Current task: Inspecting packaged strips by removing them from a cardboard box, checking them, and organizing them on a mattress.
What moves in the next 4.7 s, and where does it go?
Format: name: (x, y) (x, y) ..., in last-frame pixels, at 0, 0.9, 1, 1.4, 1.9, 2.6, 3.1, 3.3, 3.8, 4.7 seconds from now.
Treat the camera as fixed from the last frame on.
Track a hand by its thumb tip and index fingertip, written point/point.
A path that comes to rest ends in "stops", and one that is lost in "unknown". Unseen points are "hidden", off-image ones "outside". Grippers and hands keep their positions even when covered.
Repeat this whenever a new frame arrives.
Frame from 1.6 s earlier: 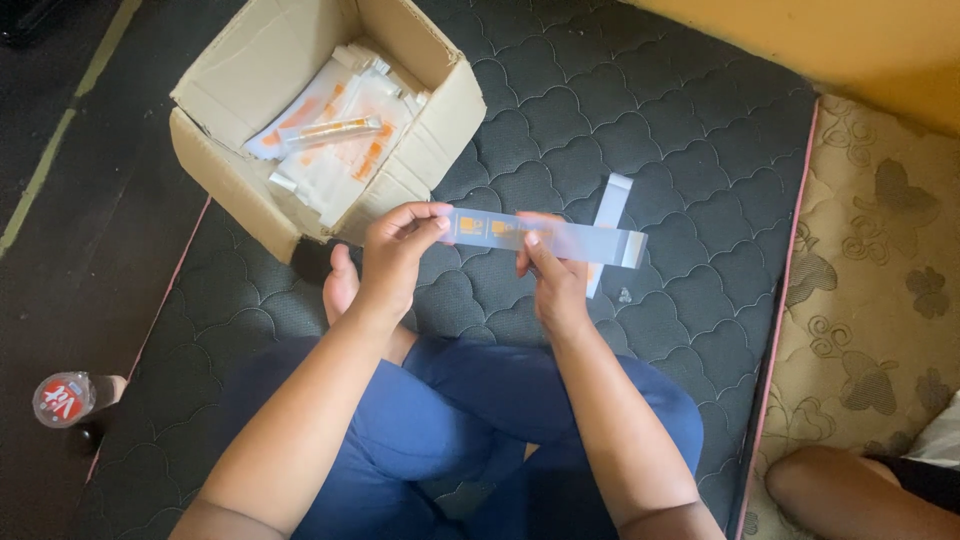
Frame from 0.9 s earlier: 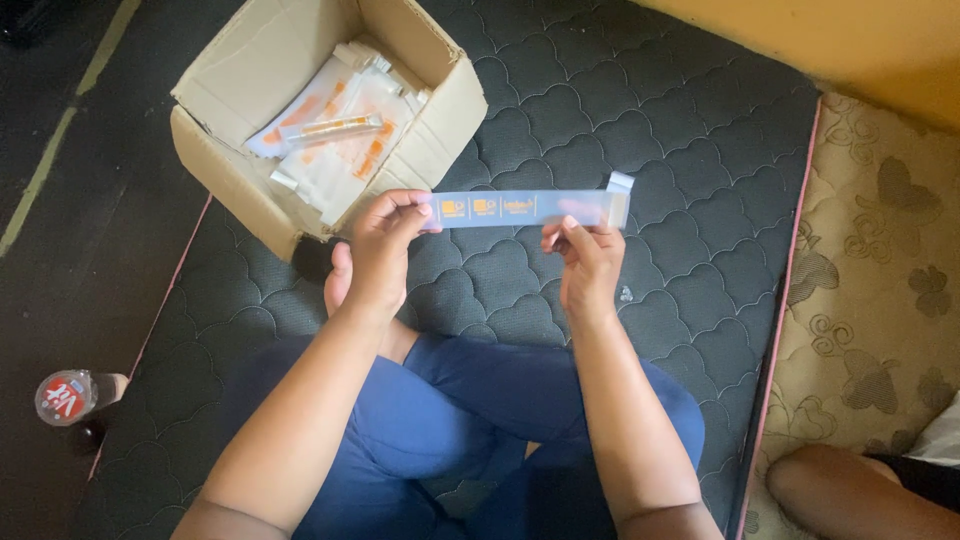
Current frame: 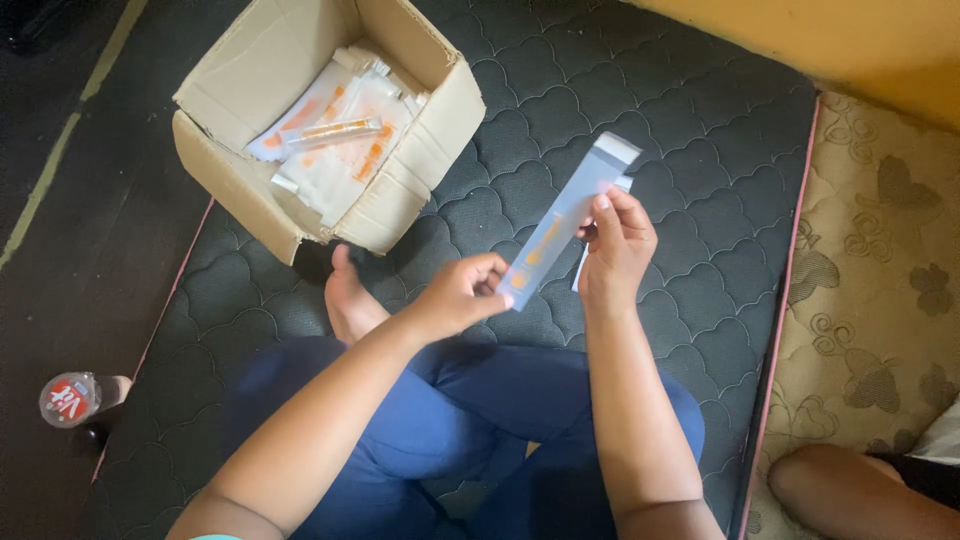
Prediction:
translucent plastic sleeve with orange print: (567, 219) (531, 250) (516, 247) (492, 262) (509, 252) (527, 247) (534, 242) (536, 234) (518, 239) (536, 227)
left hand: (510, 304)/(515, 285) (527, 285)/(542, 284) (521, 259)/(538, 269) (500, 227)/(522, 253) (510, 253)/(525, 265) (526, 293)/(537, 290) (531, 330)/(542, 310) (525, 319)/(540, 304) (523, 307)/(532, 295) (525, 317)/(537, 303)
right hand: (600, 199)/(600, 191) (556, 212)/(559, 204) (543, 216)/(547, 207) (513, 225)/(519, 219) (532, 214)/(537, 211) (553, 206)/(558, 202) (563, 204)/(569, 200) (553, 210)/(557, 195) (504, 278)/(515, 194) (521, 242)/(530, 204)

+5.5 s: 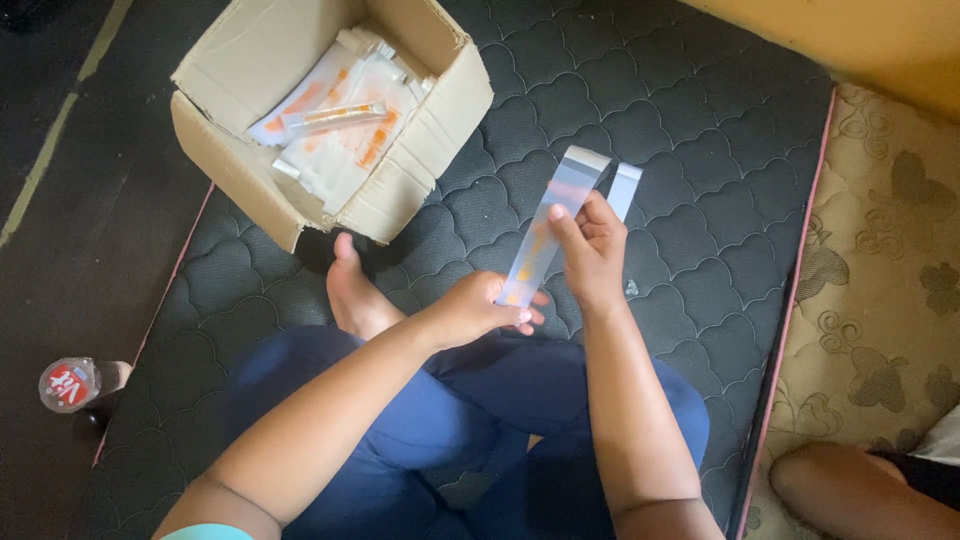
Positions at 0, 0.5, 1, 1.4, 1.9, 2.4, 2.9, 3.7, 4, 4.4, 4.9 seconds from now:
translucent plastic sleeve with orange print: (547, 229) (553, 228) (628, 220) (602, 228) stops
left hand: (530, 318)/(542, 303) (528, 298)/(539, 289) (589, 277)/(592, 254) (572, 283)/(567, 268) (587, 282)/(579, 260) (542, 288)/(535, 258) (346, 169)/(335, 147) (363, 201)/(347, 174) (353, 205)/(341, 182) (334, 192)/(340, 186) (340, 179)/(346, 168)
right hand: (552, 208)/(553, 200) (589, 214)/(573, 201) (664, 192)/(663, 194) (630, 201)/(628, 193) (632, 203)/(642, 191) (608, 210)/(623, 185) (457, 237)/(459, 207) (383, 134)/(372, 125) (394, 156)/(384, 143) (398, 151)/(374, 133) (386, 151)/(360, 124)

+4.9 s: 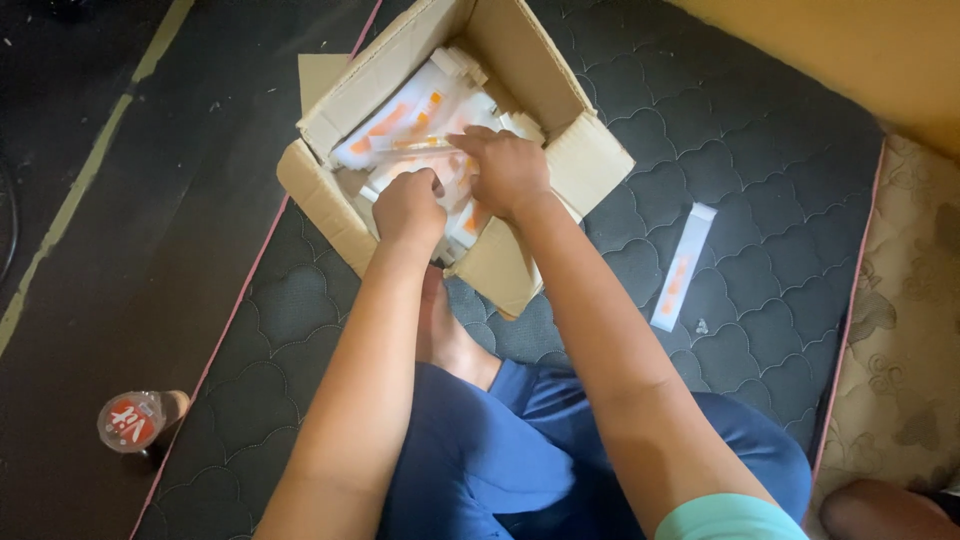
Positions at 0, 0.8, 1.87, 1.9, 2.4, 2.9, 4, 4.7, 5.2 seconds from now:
translucent plastic sleeve with orange print: hidden (450, 163) (597, 290) (602, 289) (607, 274) (604, 250) (618, 260) stops
left hand: (430, 204)/(435, 193) (429, 181)/(436, 159) (523, 271)/(513, 256) (522, 269)/(513, 254) (532, 256)/(525, 242) (531, 235)/(529, 220) (543, 244)/(541, 222) stops
right hand: (477, 178)/(453, 149) (467, 162)/(470, 159) (665, 309)/(669, 306) (675, 312)/(678, 310) (684, 286)/(695, 266) (665, 270)/(674, 243) (681, 275)/(679, 257) (685, 276)/(674, 259) (678, 276)/(670, 263)

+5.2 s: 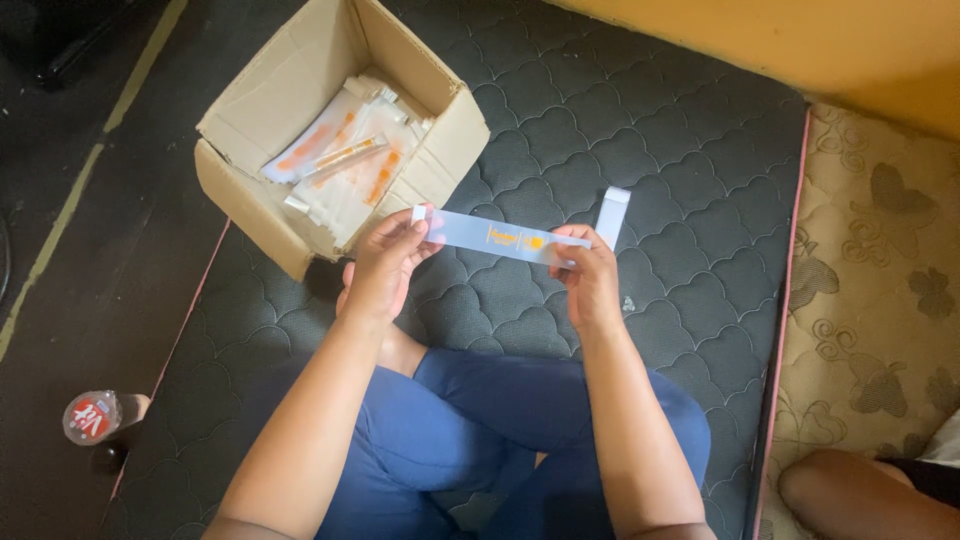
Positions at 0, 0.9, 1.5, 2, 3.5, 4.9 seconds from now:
translucent plastic sleeve with orange print: (501, 237) (465, 231) (471, 262) (490, 279) (528, 256) (514, 265)
left hand: (425, 226)/(427, 209) (448, 230)/(454, 243) (463, 250)/(481, 239) (484, 265)/(499, 266) (502, 307)/(504, 306) (515, 251)/(532, 262)
right hand: (561, 248)/(556, 237) (517, 273)/(522, 265) (483, 299)/(490, 292) (504, 267)/(505, 252) (544, 241)/(543, 236) (527, 234)/(529, 233)

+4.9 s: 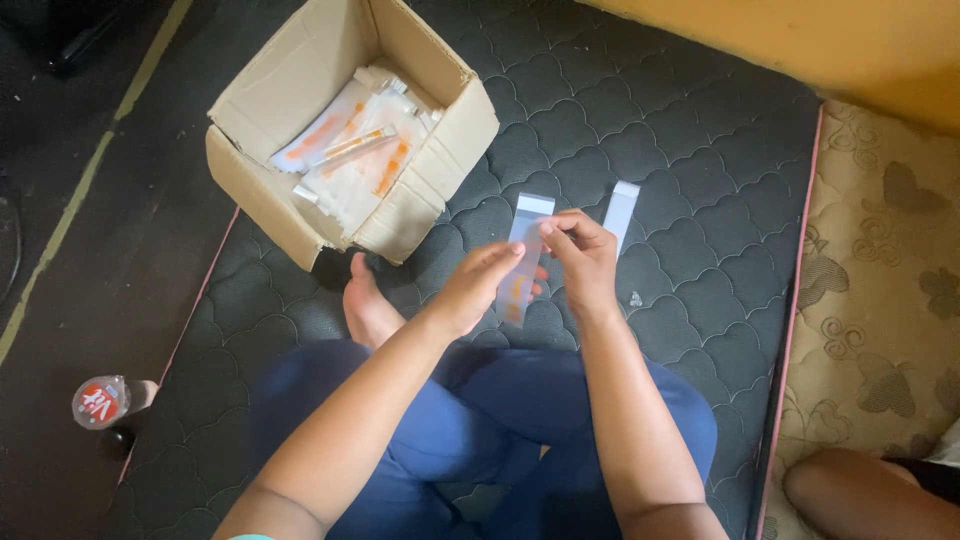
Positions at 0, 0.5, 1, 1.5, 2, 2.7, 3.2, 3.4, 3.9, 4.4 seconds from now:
translucent plastic sleeve with orange print: (523, 258) (517, 270) (526, 267) (535, 267) (538, 266) (526, 238) (517, 231) (517, 234) (522, 237) (537, 245)
left hand: (524, 243)/(541, 255) (520, 257)/(542, 265) (525, 282)/(540, 282) (529, 300)/(544, 300) (528, 310)/(543, 308) (518, 297)/(533, 301) (514, 287)/(522, 299) (515, 286)/(521, 300) (516, 293)/(529, 301) (521, 304)/(538, 308)
right hand: (536, 227)/(539, 226) (537, 225)/(538, 226) (555, 218)/(554, 215) (567, 213)/(566, 211) (569, 213)/(566, 210) (513, 264)/(522, 220) (505, 282)/(509, 234) (504, 281)/(511, 232) (512, 272)/(519, 227) (531, 249)/(540, 217)

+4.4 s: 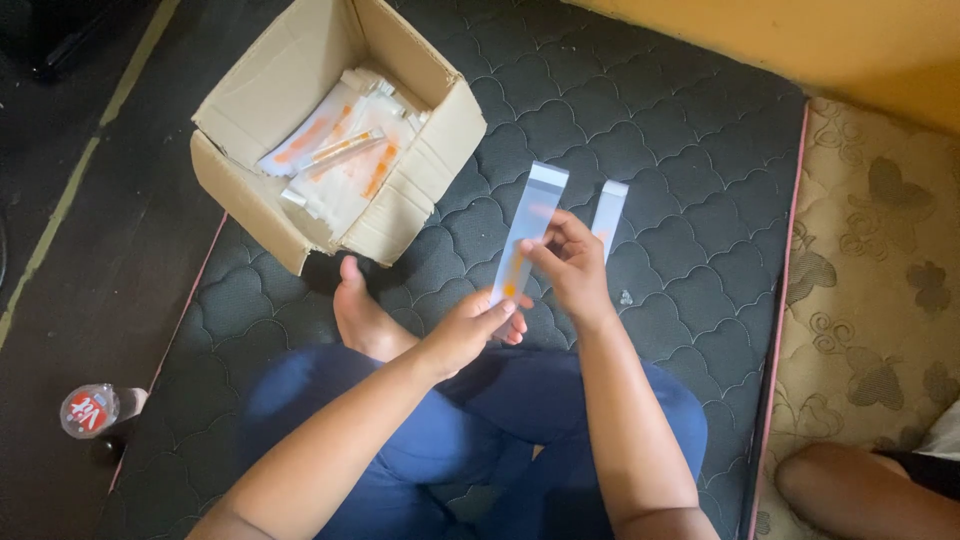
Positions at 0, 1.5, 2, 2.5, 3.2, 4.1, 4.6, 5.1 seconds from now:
translucent plastic sleeve with orange print: (526, 243) (533, 258) (535, 255) (540, 251) (539, 241) (512, 228) (499, 226) (478, 230)
left hand: (512, 302)/(529, 306) (520, 313)/(535, 316) (518, 312)/(533, 316) (514, 305)/(529, 307) (502, 285)/(510, 291) (464, 241)/(462, 239) (451, 225)/(448, 227) (461, 230)/(470, 213)
right hand: (521, 247)/(529, 215) (565, 210)/(550, 214) (567, 212)/(559, 223) (580, 208)/(569, 218) (596, 208)/(589, 217) (588, 223)/(588, 226) (569, 238)/(578, 235) (548, 246)/(555, 244)

